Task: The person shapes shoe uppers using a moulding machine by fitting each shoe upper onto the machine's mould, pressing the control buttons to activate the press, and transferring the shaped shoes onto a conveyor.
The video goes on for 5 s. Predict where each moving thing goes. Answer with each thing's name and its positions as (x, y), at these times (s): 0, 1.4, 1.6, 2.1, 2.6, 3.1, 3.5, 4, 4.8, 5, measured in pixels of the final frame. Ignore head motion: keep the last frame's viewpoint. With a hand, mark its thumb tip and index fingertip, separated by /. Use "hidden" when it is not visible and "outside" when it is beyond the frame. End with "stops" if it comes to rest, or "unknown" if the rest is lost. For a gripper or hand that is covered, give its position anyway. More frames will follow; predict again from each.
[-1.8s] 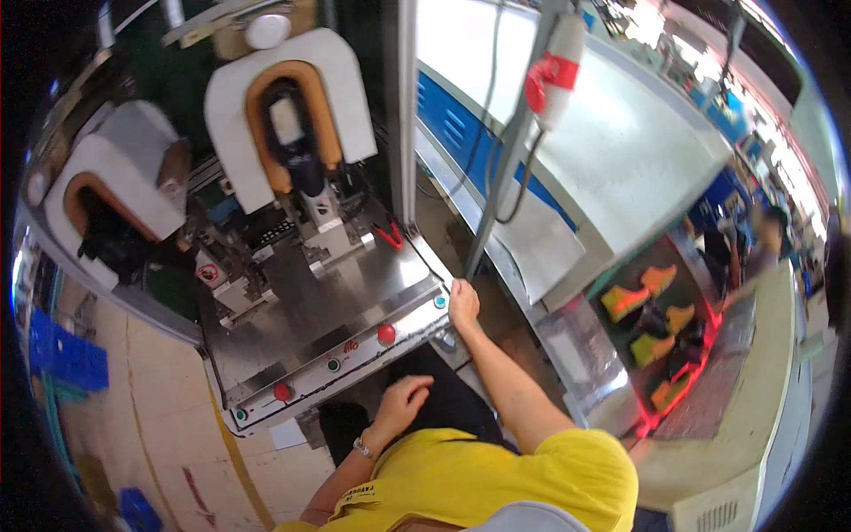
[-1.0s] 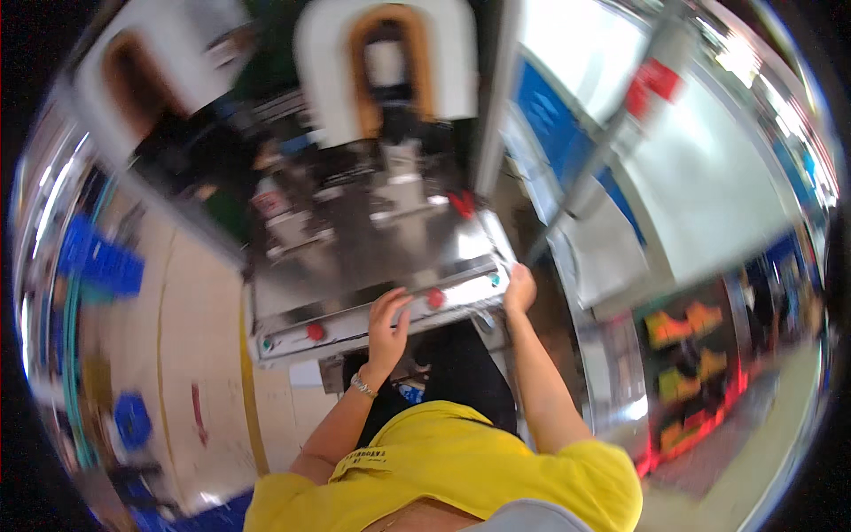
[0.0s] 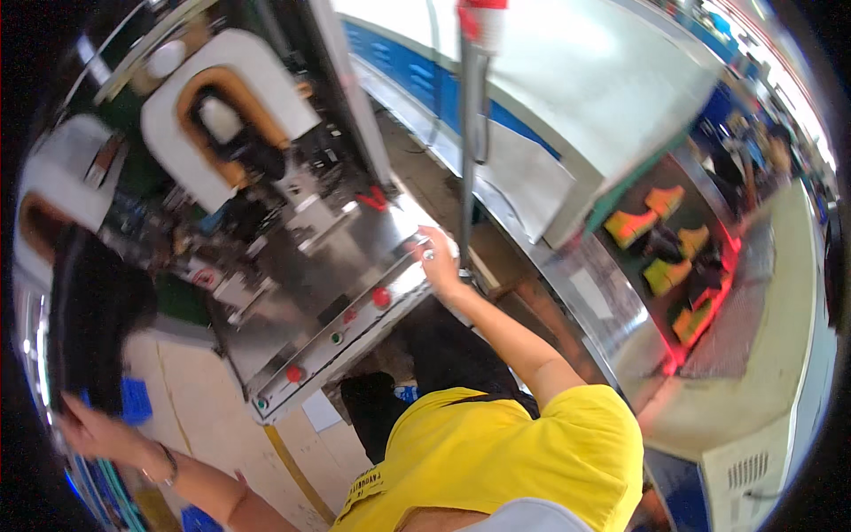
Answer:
black shoe upper: (93, 317) (631, 216) (631, 216) (631, 216) (631, 216) (631, 216) hidden hidden hidden hidden
black shoe upper: (661, 243) (661, 243) (681, 234) (595, 264) (299, 319) (257, 317) (186, 340) (127, 262) (136, 248) (137, 246)
left hand: (65, 385)/(60, 380) (394, 329)/(391, 312) (404, 323)/(403, 304) (494, 294)/(541, 310) (253, 325)/(276, 301) (207, 332)/(218, 317) (168, 342)/(171, 331) (112, 265)/(108, 266) (152, 276)/(149, 277) (138, 309)/(112, 307)
right hand: (413, 252)/(416, 234) (646, 247)/(654, 255) (688, 235)/(693, 235) (647, 237)/(636, 222) (402, 352)/(384, 352) (273, 283)/(271, 277) (181, 267)/(180, 267) (133, 221)/(132, 220) (179, 234)/(186, 232) (188, 251)/(184, 256)

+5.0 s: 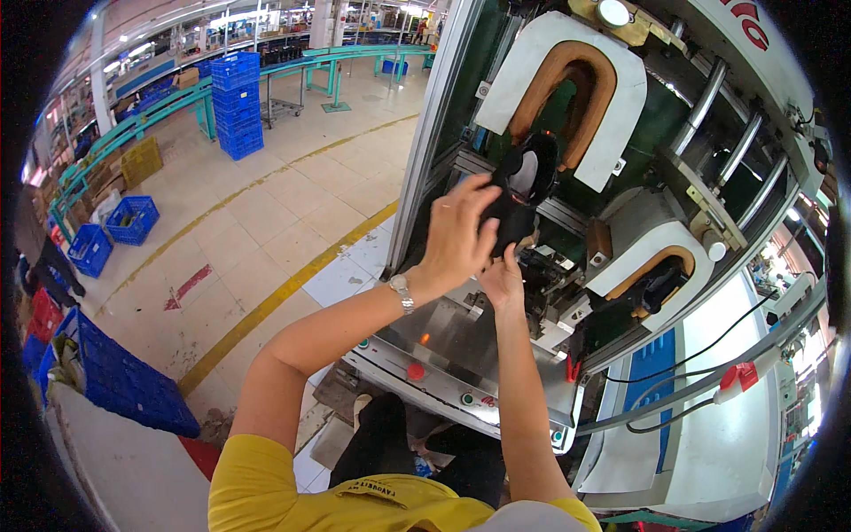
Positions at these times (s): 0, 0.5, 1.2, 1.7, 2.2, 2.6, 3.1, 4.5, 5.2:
black shoe upper: (652, 290) (652, 290) (652, 290) (652, 290) (658, 336) (585, 443) outside (647, 531) (647, 531)
black shoe upper: hidden hidden hidden hidden hidden outside outside outside (594, 461)
left hand: (497, 226)/(497, 192) (494, 249)/(521, 214) (487, 258)/(516, 224) (365, 328)/(344, 297) (354, 338)/(331, 320) (573, 443)/(583, 428) (534, 505)/(537, 498) (545, 503)/(544, 507) (557, 422)/(568, 431)
right hand: (517, 244)/(500, 233) (512, 232)/(503, 228) (505, 237)/(495, 229) (582, 370)/(584, 363) (706, 362)/(718, 349) (663, 438)/(668, 422) outside outside (586, 510)/(594, 492)

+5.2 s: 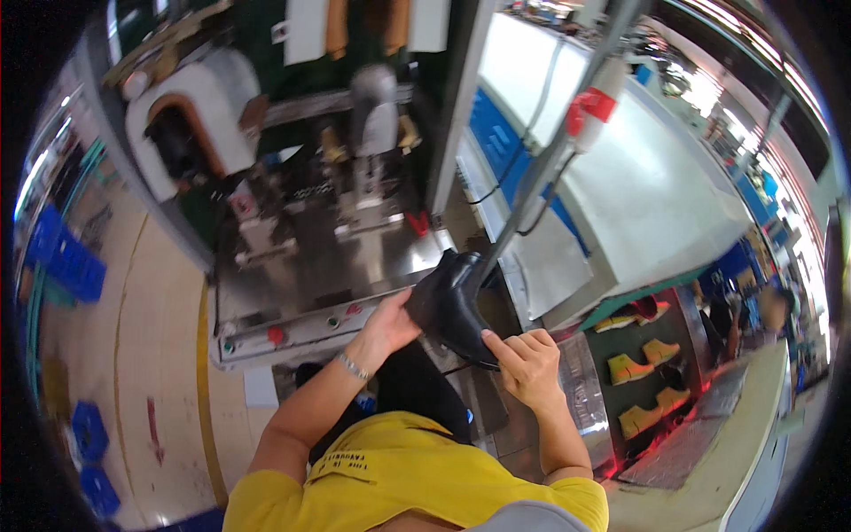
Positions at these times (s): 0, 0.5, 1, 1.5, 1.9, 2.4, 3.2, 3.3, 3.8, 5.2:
black shoe upper: (455, 306) (422, 271) (387, 130) (402, 120) (369, 121) (372, 120) (367, 104) stops
left hand: (412, 286)/(434, 286) (386, 244)/(403, 238) (355, 98)/(356, 91) (358, 137)/(360, 122) (413, 211)/(408, 163) (407, 218)/(407, 172) (372, 256)/(377, 223) (349, 274)/(352, 253) (373, 353)/(376, 343) (301, 415)/(341, 363)
right hand: (506, 357)/(493, 335) (458, 253)/(434, 245) (423, 98)/(420, 96) (425, 129)/(422, 124) (385, 202)/(377, 199) (384, 190)/(377, 185) (430, 237)/(438, 233) (444, 277)/(461, 265) (454, 291)/(475, 275) (471, 279)/(480, 272)

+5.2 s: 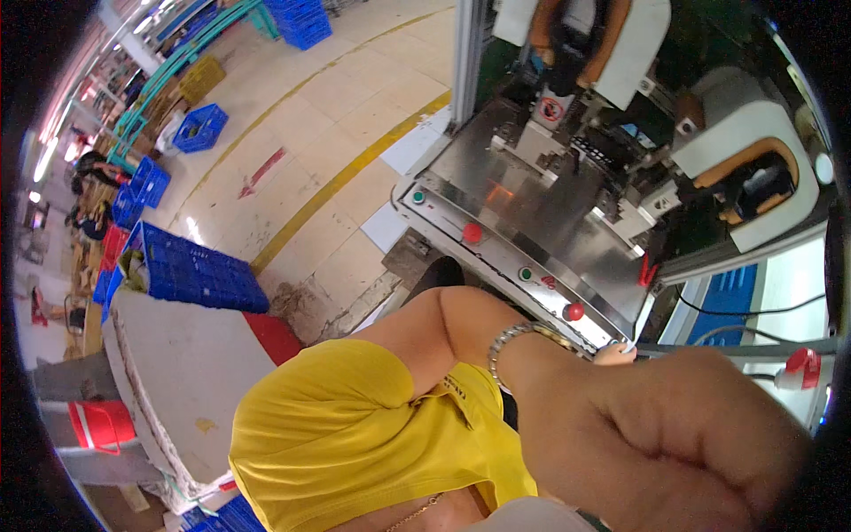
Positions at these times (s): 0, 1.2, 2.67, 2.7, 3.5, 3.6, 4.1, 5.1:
black shoe upper: (569, 43) (569, 43) (569, 43) (569, 43) (565, 103) (596, 210) (561, 497) (653, 488)
left hand: (618, 497)/(679, 484) (629, 487)/(705, 448) unknown
right hand: (627, 345)/(635, 347) (627, 342)/(636, 344) (623, 340)/(633, 343) (623, 340)/(633, 343) (609, 333)/(635, 326) (607, 348)/(638, 320) (574, 502)/(571, 504) (604, 387)/(610, 382)

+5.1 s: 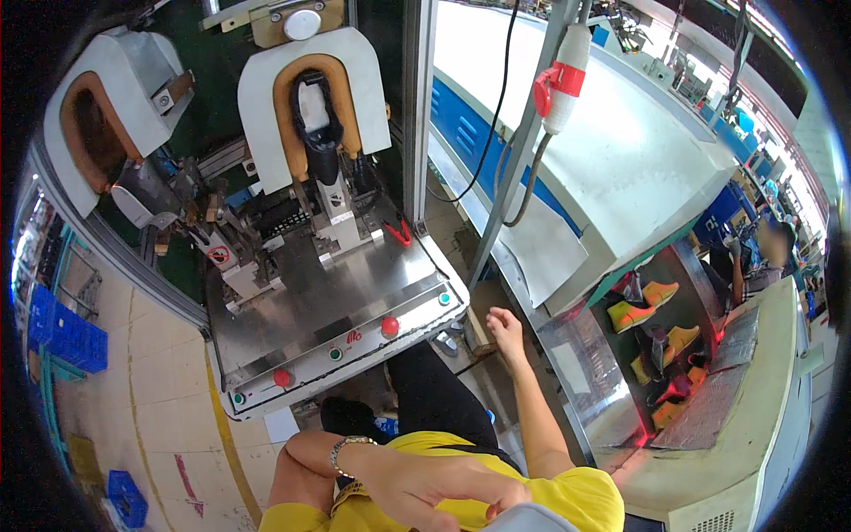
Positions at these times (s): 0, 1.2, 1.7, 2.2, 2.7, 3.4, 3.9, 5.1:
black shoe upper: (319, 129) (319, 129) (319, 129) (319, 129) (319, 129) (319, 129) (319, 129) (491, 405)
black shoe upper: (652, 348) (652, 348) (652, 348) (652, 348) (656, 344) (469, 307) (311, 291) (311, 291)
left hand: outside/(526, 530) (391, 324)/(379, 306) (382, 331)/(374, 311) (381, 334)/(372, 314) (387, 333)/(386, 316) (416, 303)/(453, 306) (335, 318)/(345, 314) (500, 382)/(497, 380)
right hand: (492, 318)/(491, 310) (449, 288)/(453, 283) (489, 318)/(489, 315) (647, 379)/(652, 376) (671, 355)/(680, 347) (546, 308)/(528, 293) (371, 170)/(368, 129) (521, 408)/(522, 396)

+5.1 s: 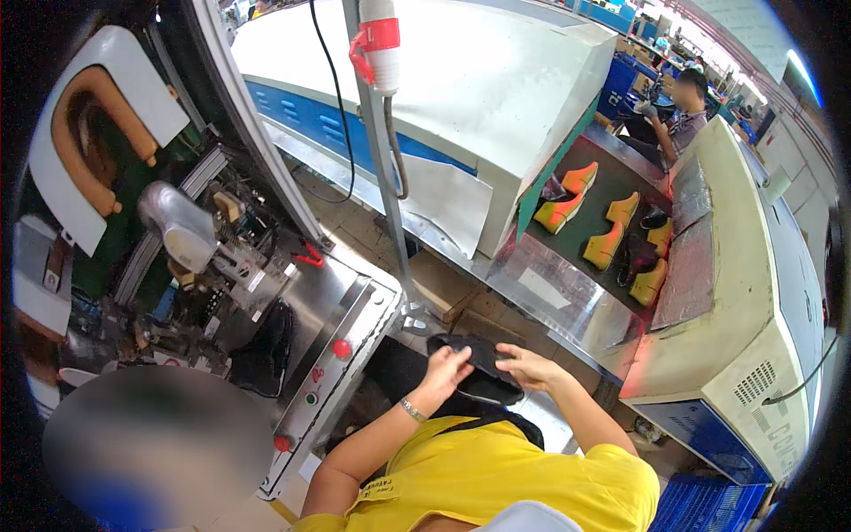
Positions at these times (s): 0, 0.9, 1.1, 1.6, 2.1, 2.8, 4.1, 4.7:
black shoe upper: (476, 368) (586, 194) (586, 194) (586, 194) (593, 187) (596, 166) hidden hidden
left hand: (467, 348)/(464, 347) (382, 361)/(382, 354) (378, 357)/(377, 349) (509, 209)/(509, 171) (517, 198)/(526, 154) (517, 189)/(534, 150) (273, 371)/(258, 373) (281, 356)/(289, 353)
right hand: (500, 362)/(498, 348) (569, 249)/(569, 246) (586, 258)/(585, 254) (598, 237)/(601, 227) (602, 208)/(607, 198) (608, 170)/(607, 159) (410, 332)/(402, 318) (392, 332)/(385, 330)

